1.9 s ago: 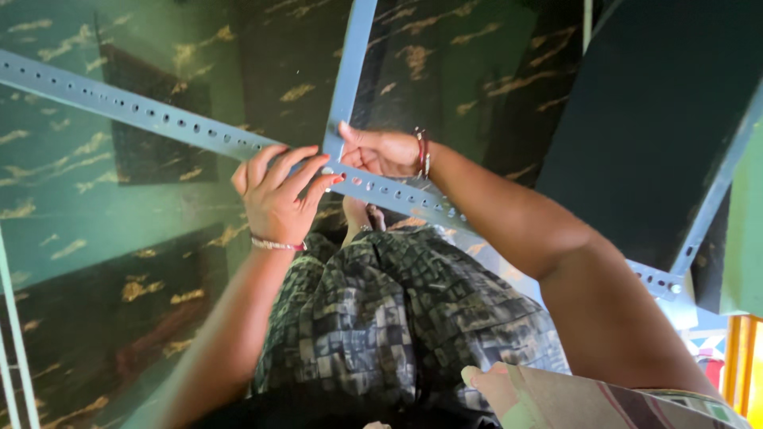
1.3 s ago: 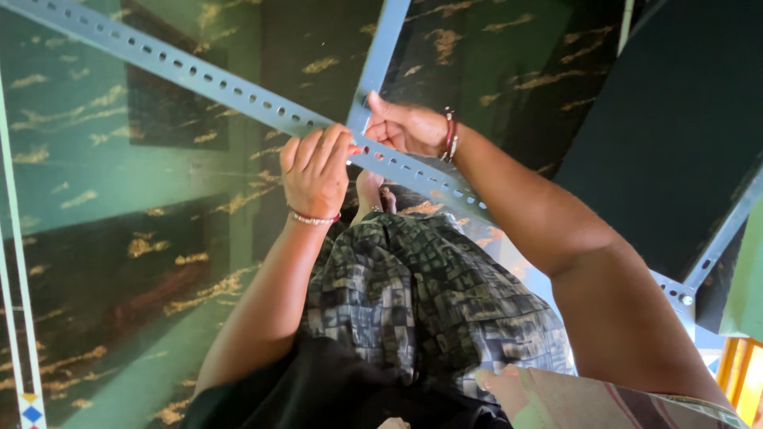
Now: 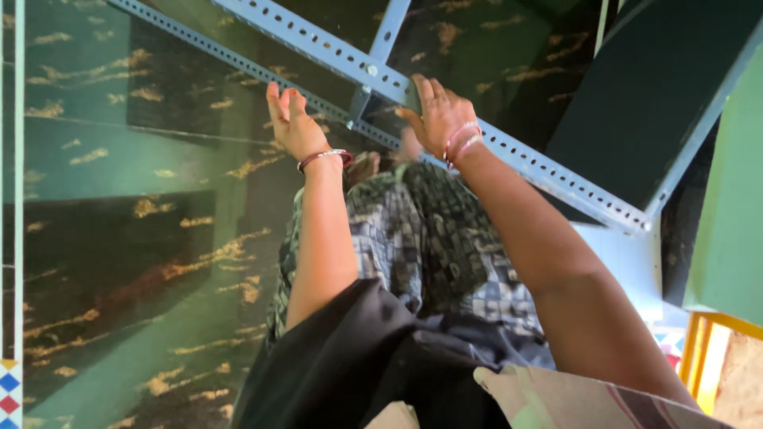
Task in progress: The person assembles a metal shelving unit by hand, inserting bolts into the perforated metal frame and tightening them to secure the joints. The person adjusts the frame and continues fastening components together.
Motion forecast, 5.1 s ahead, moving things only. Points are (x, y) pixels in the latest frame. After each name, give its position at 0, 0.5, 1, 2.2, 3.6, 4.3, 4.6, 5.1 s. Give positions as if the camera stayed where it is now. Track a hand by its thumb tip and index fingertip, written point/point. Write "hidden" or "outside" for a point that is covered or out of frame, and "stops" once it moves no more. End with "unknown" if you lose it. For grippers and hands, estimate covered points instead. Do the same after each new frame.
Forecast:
blue-grey metal shelving unit: (381, 50) (381, 50) (381, 50) (381, 50) (378, 47) (381, 48) (399, 13) outside
silver hex bolt: (372, 70) (372, 70) (372, 70) (372, 70) (374, 69) (375, 68) (375, 74) (375, 91)
left hand: (297, 97)/(273, 86) (306, 81)/(282, 70) (294, 75)/(280, 68) (322, 65)/(302, 53) (369, 67)/(373, 58) (371, 68)/(375, 58) (374, 73)/(374, 65) (364, 89)/(374, 78)
right hand: (402, 114)/(420, 74) (411, 111)/(430, 73) (404, 97)/(424, 63) (408, 99)/(428, 62) (399, 28)/(379, 75) (407, 22)/(381, 76) (411, 21)/(375, 76) (407, 27)/(373, 89)

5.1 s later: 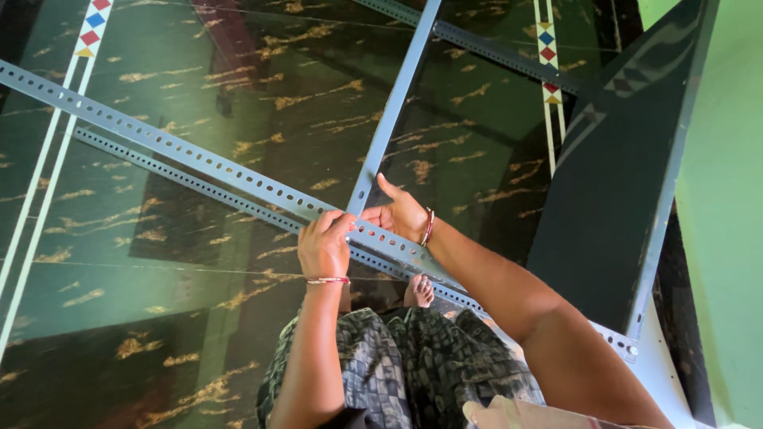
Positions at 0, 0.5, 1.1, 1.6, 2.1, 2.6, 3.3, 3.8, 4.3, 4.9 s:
blue-grey metal shelving unit: (384, 137) (364, 168) (361, 177) (360, 181) (360, 184) (368, 177) stops
left hand: (344, 226)/(352, 218) (349, 218)/(339, 219) (348, 221)/(341, 212) (350, 217)/(346, 214) (343, 222)/(345, 214) (337, 210)/(331, 205) (351, 217)/(353, 209) (350, 220)/(359, 215) (361, 219)/(349, 213) (349, 219)/(350, 210)
right hand: (380, 173)/(353, 223) (377, 169)/(346, 219) (378, 172)/(349, 220) (375, 170)/(347, 218) (374, 174)/(349, 217) (363, 222)/(352, 220) (367, 222)/(358, 222) (371, 232)/(358, 226) stops

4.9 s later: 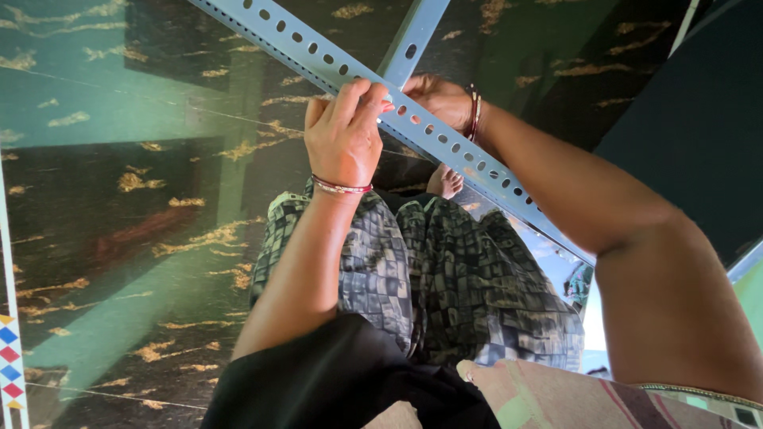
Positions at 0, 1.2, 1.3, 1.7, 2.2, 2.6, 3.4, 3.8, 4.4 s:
blue-grey metal shelving unit: (410, 45) (404, 37) (404, 37) (404, 37) (405, 48) (409, 40) (424, 90) (413, 81) (434, 56)
silver hex bolt: (387, 100) (398, 85) stops
left hand: (378, 101)/(382, 88) (307, 113)/(289, 98) (318, 135)/(303, 118) (326, 171)/(310, 153) (362, 156)/(352, 138) (327, 58)/(349, 66) (353, 80)/(368, 55) (349, 79)/(377, 60) (344, 71)/(362, 60)
right hand: (400, 115)/(384, 103) (511, 226)/(509, 210) (502, 250)/(499, 235) (477, 313)/(477, 290) (499, 246)/(510, 225) (507, 218)/(544, 192) (533, 201)/(568, 180) (526, 204)/(554, 179) (526, 207)/(554, 170)

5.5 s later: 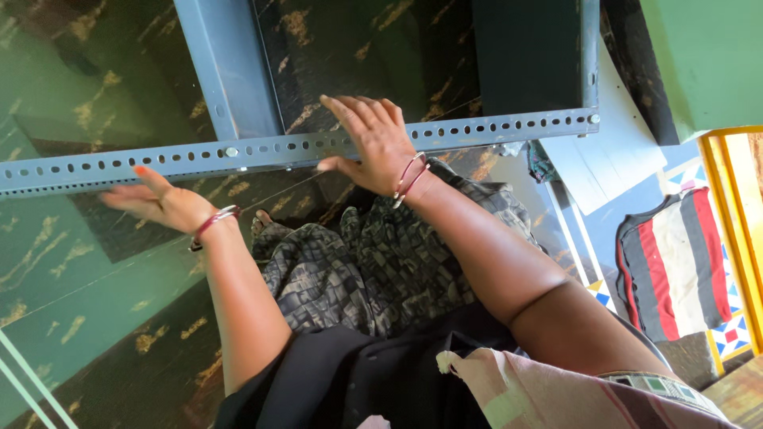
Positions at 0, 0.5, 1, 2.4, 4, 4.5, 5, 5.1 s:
blue-grey metal shelving unit: (238, 89) (238, 89) (238, 100) (228, 91) (264, 152) (298, 300) (337, 172) (369, 216)
left hand: (143, 166)/(120, 179) (253, 131)/(223, 104) (147, 133)/(137, 114) (109, 177)/(132, 158) unknown
right hand: (325, 168)/(331, 101) (324, 166)/(322, 101) (333, 198)/(326, 194) (342, 148)/(339, 138) (435, 242)/(423, 217) (532, 401)/(503, 327) (568, 242)/(539, 162) (552, 240)/(538, 152)

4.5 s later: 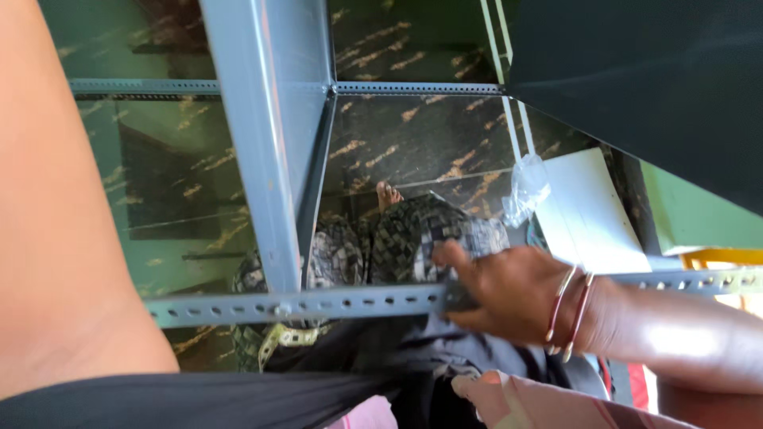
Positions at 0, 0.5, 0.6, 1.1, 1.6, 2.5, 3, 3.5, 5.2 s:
blue-grey metal shelving unit: (280, 143) (340, 64) (348, 64) (334, 64) (343, 20) (343, 78) (346, 77) (331, 42) (261, 48)
right hand: (449, 320)/(443, 260) (506, 179)/(495, 116) (491, 168)/(488, 88) unknown

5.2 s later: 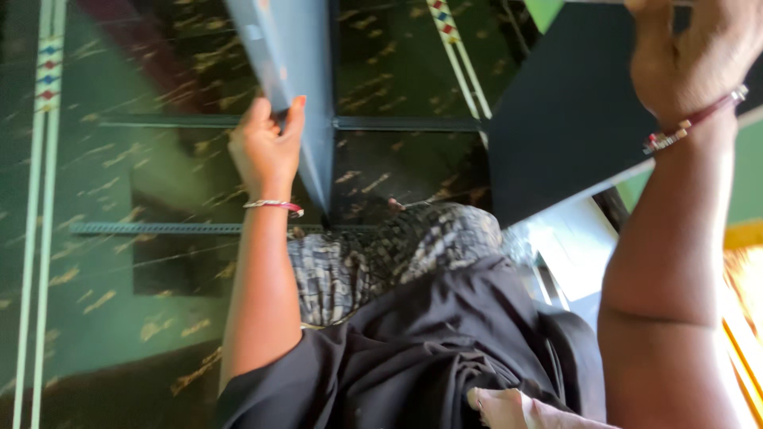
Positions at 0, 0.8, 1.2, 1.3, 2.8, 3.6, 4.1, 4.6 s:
blue-grey metal shelving unit: (298, 95) (295, 91) (285, 76) (278, 74) (296, 103) stops
silver hex bolt: (417, 10) (417, 10) outside outside outside outside stops
silver hex bolt: (404, 49) (404, 49) (404, 49) (404, 49) (404, 49) outside outside outside
left hand: (299, 98)/(279, 108) (292, 104)/(270, 93) (296, 109)/(258, 94) (289, 107)/(242, 89) outside (271, 5)/outside (273, 6)/outside outside

